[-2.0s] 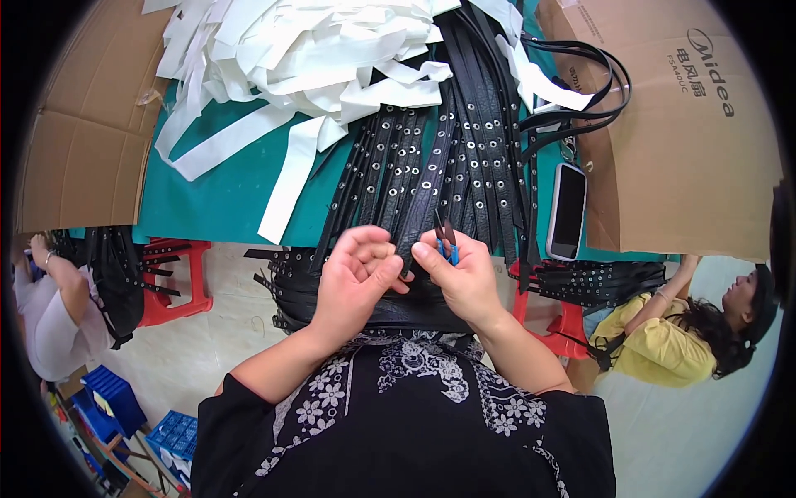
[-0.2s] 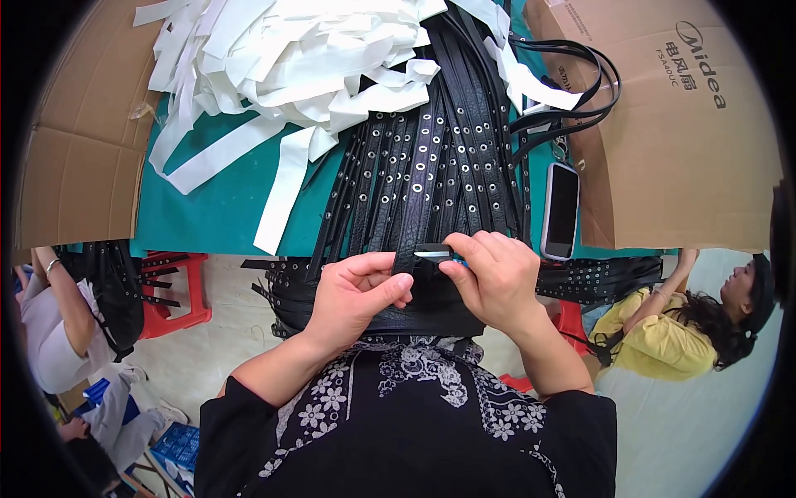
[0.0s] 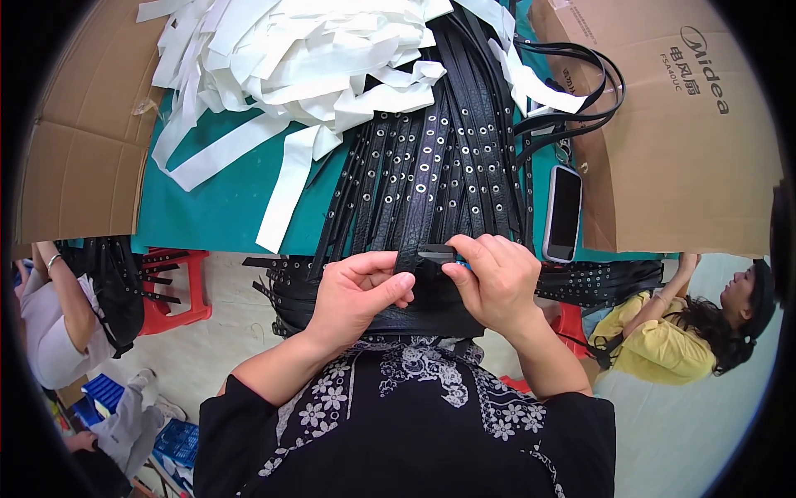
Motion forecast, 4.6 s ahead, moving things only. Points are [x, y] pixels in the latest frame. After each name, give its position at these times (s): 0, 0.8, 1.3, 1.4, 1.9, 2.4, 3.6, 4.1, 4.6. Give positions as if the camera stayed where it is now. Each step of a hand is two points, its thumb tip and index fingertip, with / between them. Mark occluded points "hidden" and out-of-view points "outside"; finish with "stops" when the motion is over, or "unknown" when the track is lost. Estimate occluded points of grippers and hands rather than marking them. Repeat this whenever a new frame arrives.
blue-handled thread snips: [445, 255] [441, 264] [439, 259] [440, 260] [454, 256] [440, 257] [437, 251] [428, 240] [417, 243]
black leather strap with eyelets: [425, 156] [430, 156] [429, 154] [432, 153] [429, 159] [431, 161] [431, 158] [413, 149] [407, 148]
left hand: [405, 282]/[409, 258] [409, 283]/[417, 271] [408, 281]/[415, 258] [408, 280]/[416, 258] [408, 276]/[411, 256] [403, 277]/[410, 258] [395, 273]/[408, 264] [376, 266]/[387, 262] [377, 264]/[385, 260]
right hand: [446, 262]/[459, 246] [434, 276]/[443, 254] [433, 269]/[449, 252] [435, 269]/[450, 253] [453, 264]/[464, 246] [441, 268]/[452, 248] [442, 255]/[451, 238] [432, 252]/[441, 224] [421, 256]/[427, 231]

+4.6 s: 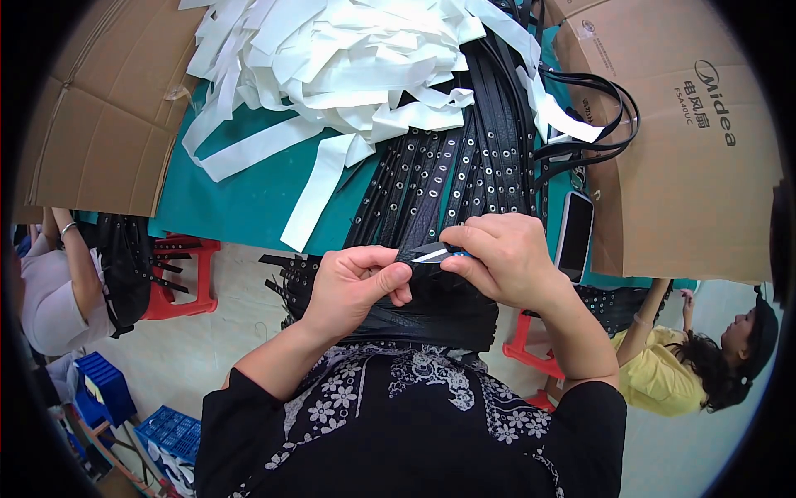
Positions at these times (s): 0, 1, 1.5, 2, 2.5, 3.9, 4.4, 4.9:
blue-handled thread snips: [443, 253] [455, 272] [495, 266] [470, 283] [488, 276] [469, 287] [433, 293] [484, 256]
black leather strap with eyelets: [440, 164] [458, 186] [461, 179] [461, 190] [456, 187] [461, 184] [460, 178] [454, 182]
left hand: [403, 270]/[411, 266] [412, 270]/[420, 279] [425, 284]/[428, 273] [433, 285]/[433, 293] [430, 288]/[433, 296] [423, 274]/[421, 281] [414, 274]/[411, 281] [404, 265]/[405, 273]
right hand: [445, 265]/[453, 242] [418, 273]/[421, 261] [466, 256]/[464, 263] [453, 279]/[450, 281] [455, 279]/[458, 273] [447, 279]/[440, 261] [438, 274]/[434, 267] [448, 260]/[446, 241]

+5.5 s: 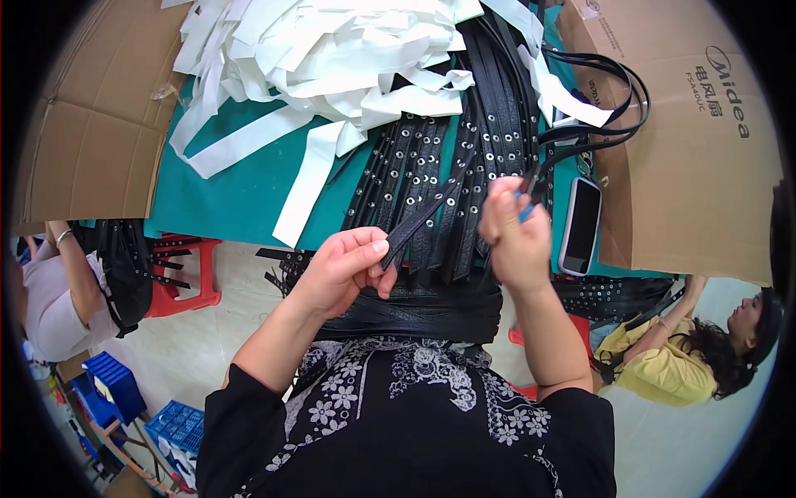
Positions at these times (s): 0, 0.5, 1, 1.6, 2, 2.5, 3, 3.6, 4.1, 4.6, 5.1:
blue-handled thread snips: [527, 199] [442, 255] [438, 253] [436, 253] [432, 260] [429, 257] [448, 273] [471, 243] [425, 257] stops
black leather strap with eyelets: [460, 167] [447, 163] [435, 162] [435, 161] [433, 163] [432, 166] [436, 170] [451, 168] [444, 167] stops
left hand: [386, 242]/[383, 261] [380, 249]/[377, 268] [388, 261]/[387, 273] [389, 261]/[389, 271] [391, 262]/[394, 270] [396, 263]/[399, 271] [402, 261]/[398, 274] [378, 240]/[379, 261] [378, 245]/[380, 267] [384, 252]/[386, 271] [385, 252]/[386, 269]
right hand: [504, 192]/[487, 204] [442, 265]/[445, 238] [446, 266]/[450, 240] [443, 266]/[445, 240] [438, 269]/[441, 246] [439, 265]/[441, 246] [422, 271]/[419, 250] [446, 271]/[460, 244] [434, 266]/[441, 249] stops

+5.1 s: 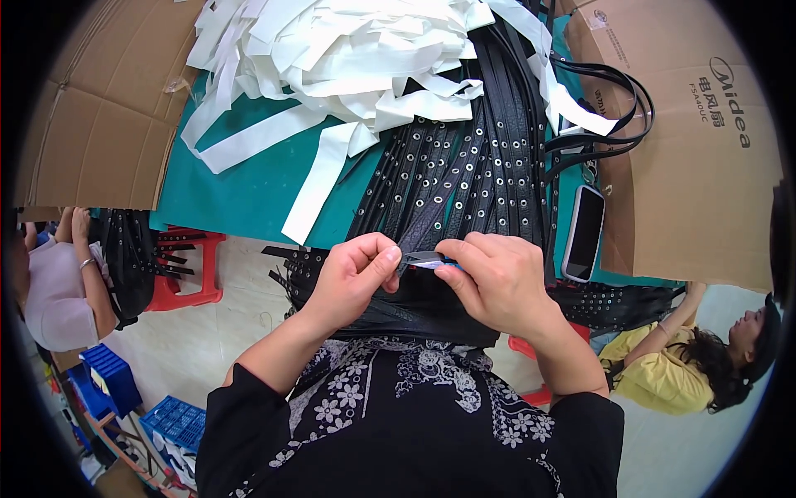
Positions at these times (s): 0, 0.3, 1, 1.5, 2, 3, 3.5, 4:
blue-handled thread snips: [434, 260] [433, 263] [480, 228] [449, 229] [459, 252] [448, 255] [460, 245] [432, 274]
black leather strap with eyelets: [454, 172] [454, 172] [463, 168] [444, 169] [446, 161] [449, 160] [445, 165] [442, 183]
left hand: [395, 251]/[395, 269] [395, 250]/[395, 271] [385, 249]/[387, 269] [394, 263]/[401, 283] [408, 257]/[410, 260] [404, 249]/[409, 255] stops
right hand: [444, 270]/[451, 254] [444, 271]/[449, 254] [475, 232]/[473, 225] [423, 232]/[426, 245] [427, 254]/[442, 238] [449, 264]/[455, 241] [462, 256]/[466, 238] [440, 284]/[445, 264]

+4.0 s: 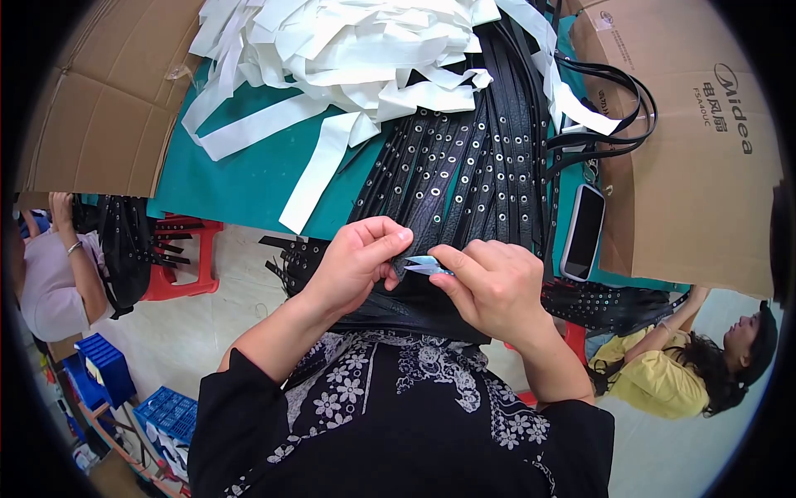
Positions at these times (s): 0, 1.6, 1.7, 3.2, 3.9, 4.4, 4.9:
blue-handled thread snips: [432, 265] [431, 259] [431, 260] [463, 199] [519, 141] [503, 195] [581, 236]
black leather strap with eyelets: [444, 174] [457, 160] [457, 159] [455, 165] [443, 199] [441, 220] [461, 280]
left hand: [406, 231]/[409, 244] [399, 233]/[408, 242] [400, 234]/[409, 244] [385, 210]/[426, 240] [309, 311]/[310, 322] [381, 242]/[383, 217] [382, 296]/[403, 270]
right hand: [439, 276]/[445, 255] [442, 272]/[449, 254] [442, 272]/[450, 255] [430, 193]/[437, 211] [497, 127]/[502, 129] [465, 192]/[488, 196] [557, 244]/[573, 227]

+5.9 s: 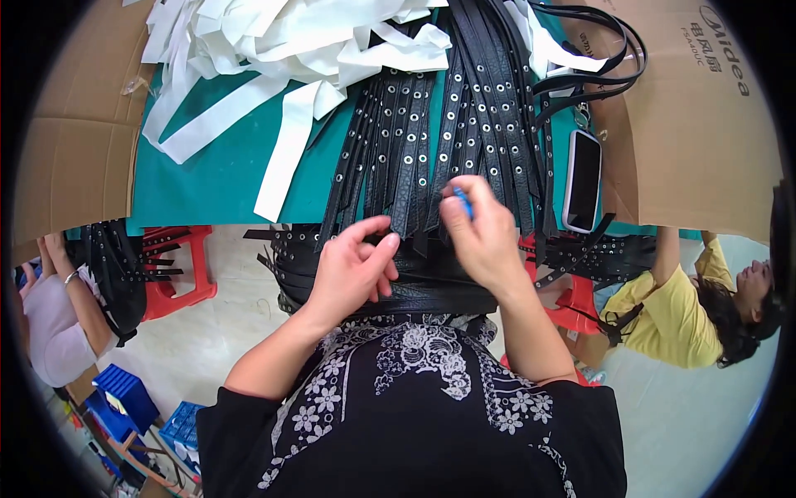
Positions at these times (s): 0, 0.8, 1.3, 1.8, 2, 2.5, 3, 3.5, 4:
blue-handled thread snips: [461, 202] [443, 204] [440, 200] [451, 157] [433, 184] [422, 183] [419, 180] [417, 173] [417, 172]
black leather strap with eyelets: [413, 137] [420, 129] [420, 125] [416, 117] [413, 121] [409, 120] stops
left hand: [393, 240]/[390, 229] [407, 220]/[408, 204] [403, 218]/[405, 203] [393, 211]/[401, 204] [383, 207]/[398, 209] [380, 206]/[393, 208] [370, 202]/[388, 208] stops
right hand: [450, 201]/[456, 191] [452, 216]/[458, 195] [450, 210]/[454, 189] [456, 173]/[459, 151] [449, 194]/[446, 169] [438, 191]/[436, 166] [436, 188]/[435, 164] [434, 179]/[434, 158] [430, 182]/[433, 164]

